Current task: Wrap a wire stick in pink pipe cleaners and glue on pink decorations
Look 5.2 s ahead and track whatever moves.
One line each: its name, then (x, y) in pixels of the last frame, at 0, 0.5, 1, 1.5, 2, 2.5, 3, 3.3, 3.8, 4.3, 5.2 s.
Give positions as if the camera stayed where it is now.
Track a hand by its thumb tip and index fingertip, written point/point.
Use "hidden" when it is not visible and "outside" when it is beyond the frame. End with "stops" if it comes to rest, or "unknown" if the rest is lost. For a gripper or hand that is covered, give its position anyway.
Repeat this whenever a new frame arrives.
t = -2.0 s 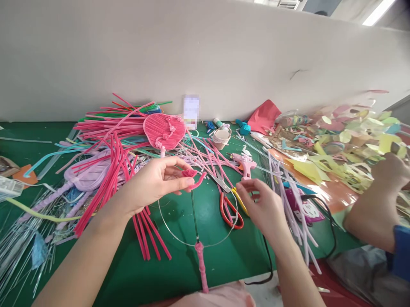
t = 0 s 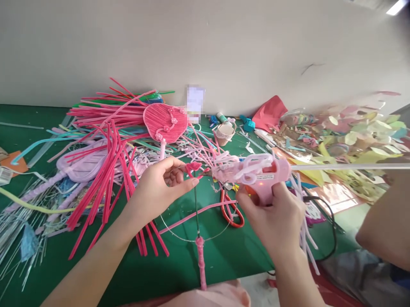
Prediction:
pink glue gun: (259, 173) (252, 176) (249, 177) (247, 177) (248, 180) (249, 179) (246, 164) (245, 159) stops
left hand: (200, 179)/(187, 174) (200, 181)/(187, 175) (201, 181)/(186, 175) (200, 181)/(185, 175) (200, 182)/(185, 176) (199, 181)/(185, 176) (199, 181)/(186, 176) (199, 181)/(186, 176) (198, 178)/(183, 173) (197, 178)/(184, 173) (186, 162)/(186, 169)
right hand: (246, 188)/(269, 207) (242, 189)/(257, 205) (240, 189)/(255, 207) (242, 188)/(245, 192) (242, 187)/(244, 183) (243, 187)/(245, 188) unknown

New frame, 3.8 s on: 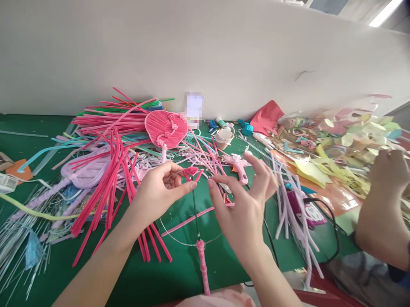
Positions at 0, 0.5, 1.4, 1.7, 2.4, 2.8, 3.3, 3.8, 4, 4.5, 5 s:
left hand: (200, 182)/(185, 177) (199, 182)/(186, 178) (188, 167)/(188, 173) (188, 167)/(189, 175) (202, 174)/(196, 174) (202, 176)/(195, 178) (204, 177)/(198, 180) (202, 179)/(198, 180) (200, 178)/(197, 180) (194, 179)/(185, 182) (172, 159)/(182, 177)
right hand: (214, 180)/(214, 180) (199, 176)/(198, 178) (205, 177)/(206, 183) (207, 171)/(210, 177) (202, 165)/(202, 166) (202, 164)/(204, 166) (202, 164)/(204, 166) (199, 168)/(195, 173) (202, 163)/(195, 177) (187, 194)/(176, 192) (221, 172)/(213, 181)

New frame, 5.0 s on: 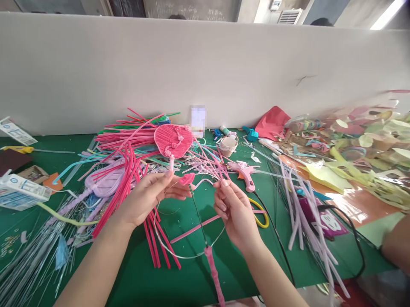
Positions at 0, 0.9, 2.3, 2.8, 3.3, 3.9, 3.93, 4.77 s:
wire hoop frame with pink handle: (201, 223) (201, 225) (203, 226) (202, 224) (204, 228) (205, 224) (202, 222) (170, 230)
red and yellow scissors: (255, 211) (255, 211) (255, 211) (255, 211) (255, 211) (255, 211) (255, 211) (253, 220)
pink pipe cleaner: (206, 222) (206, 222) (206, 222) (206, 222) (212, 220) (207, 215) (206, 213) (195, 240)
left hand: (177, 169)/(187, 185) (185, 178)/(189, 190) (195, 186)/(192, 189) (183, 175)/(190, 185) (179, 199)/(192, 188) (191, 221)/(195, 202) (189, 219)/(192, 201) (150, 180)/(161, 185)
right hand: (222, 180)/(216, 189) (224, 187)/(218, 197) (207, 187)/(206, 188) (212, 183)/(212, 179) (242, 208)/(244, 199) (239, 231)/(241, 241) (236, 235)/(237, 246) (258, 217)/(245, 208)

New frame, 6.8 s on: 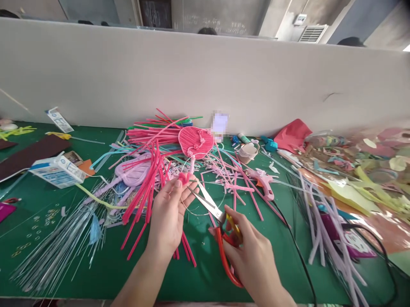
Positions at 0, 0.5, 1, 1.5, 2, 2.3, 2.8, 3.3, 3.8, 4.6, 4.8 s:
wire hoop frame with pink handle: (204, 203) (204, 201) (217, 190) (218, 189) (215, 187) (216, 190) (209, 200) stops
red and yellow scissors: (223, 222) (216, 217) (216, 216) (216, 215) (240, 227) (247, 220) (248, 216) (237, 212) (226, 213) (210, 205) (212, 206)
left hand: (183, 179)/(186, 181) (191, 184)/(198, 184) (194, 185)/(200, 185) (197, 186)/(202, 185) (187, 183)/(188, 186) (190, 187)/(190, 186) (215, 234)/(208, 220) (248, 266)/(215, 205) (232, 255)/(212, 208) (191, 199)/(191, 221) (190, 202)/(191, 224)
right hand: (217, 230)/(225, 212) (215, 223)/(216, 208) (212, 221)/(214, 212) (213, 218)/(216, 215) (222, 257)/(228, 205) (277, 216)/(226, 213) (268, 193)/(233, 212) (253, 204)/(221, 207) (218, 215)/(212, 204) (228, 206)/(223, 235) (232, 209)/(225, 239)

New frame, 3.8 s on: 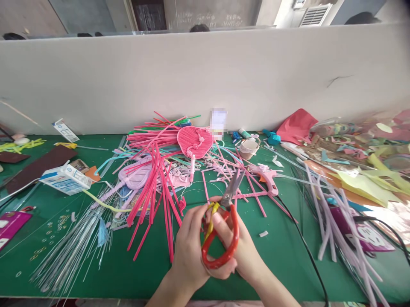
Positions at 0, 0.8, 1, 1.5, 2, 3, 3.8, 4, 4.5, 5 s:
red and yellow scissors: (224, 211) (208, 204) (211, 205) (214, 211) (211, 210) (252, 219) (246, 218) (245, 217) (251, 215) (254, 214)
left hand: (232, 254)/(211, 207) (189, 200)/(191, 221) (188, 202)/(191, 223) (189, 211)/(197, 232) (196, 220)/(206, 233) (182, 209)/(186, 197) (177, 204)/(174, 203) (179, 206)/(176, 205) (177, 199)/(172, 196) (158, 195)/(160, 189)
right hand: (215, 214)/(211, 203) (226, 204)/(223, 234) (230, 207)/(225, 237) (232, 213)/(225, 240) (206, 231)/(206, 217) (247, 216)/(234, 221) (242, 215)/(230, 240) (239, 214)/(230, 240) (244, 212)/(230, 230) (248, 210)/(234, 230)

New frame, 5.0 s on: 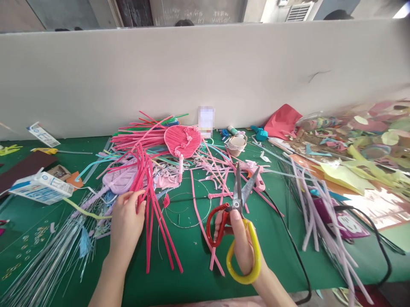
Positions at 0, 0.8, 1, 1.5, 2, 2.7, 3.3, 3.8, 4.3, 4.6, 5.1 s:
wire hoop frame with pink handle: (194, 198) (196, 196) (199, 195) (201, 198) (206, 197) (202, 199) (204, 198) (205, 199) (206, 202) (196, 200) (193, 195)
red and yellow scissors: (236, 213) (241, 214) (244, 215) (216, 219) (209, 216) (212, 218) (214, 216) (216, 215) (218, 215) (254, 208) (226, 250)
left hand: (143, 199)/(146, 192) (165, 203)/(161, 203) (170, 201)/(165, 198) (178, 201)/(179, 196) (184, 200)/(186, 207) (184, 203)/(189, 215) (184, 202)/(186, 214) (187, 202)/(190, 210) (187, 203)/(187, 216) (171, 193)/(171, 200) (166, 190)/(162, 196)
right hand: (230, 210)/(218, 230) (229, 207)/(218, 219) (223, 212)/(223, 214) (195, 243)/(221, 216) (192, 235)/(214, 213) (195, 232)/(219, 220) (196, 228)/(218, 218) (199, 225)/(221, 219) (202, 221)/(226, 223) (228, 222)/(247, 212) (236, 262)/(234, 249)

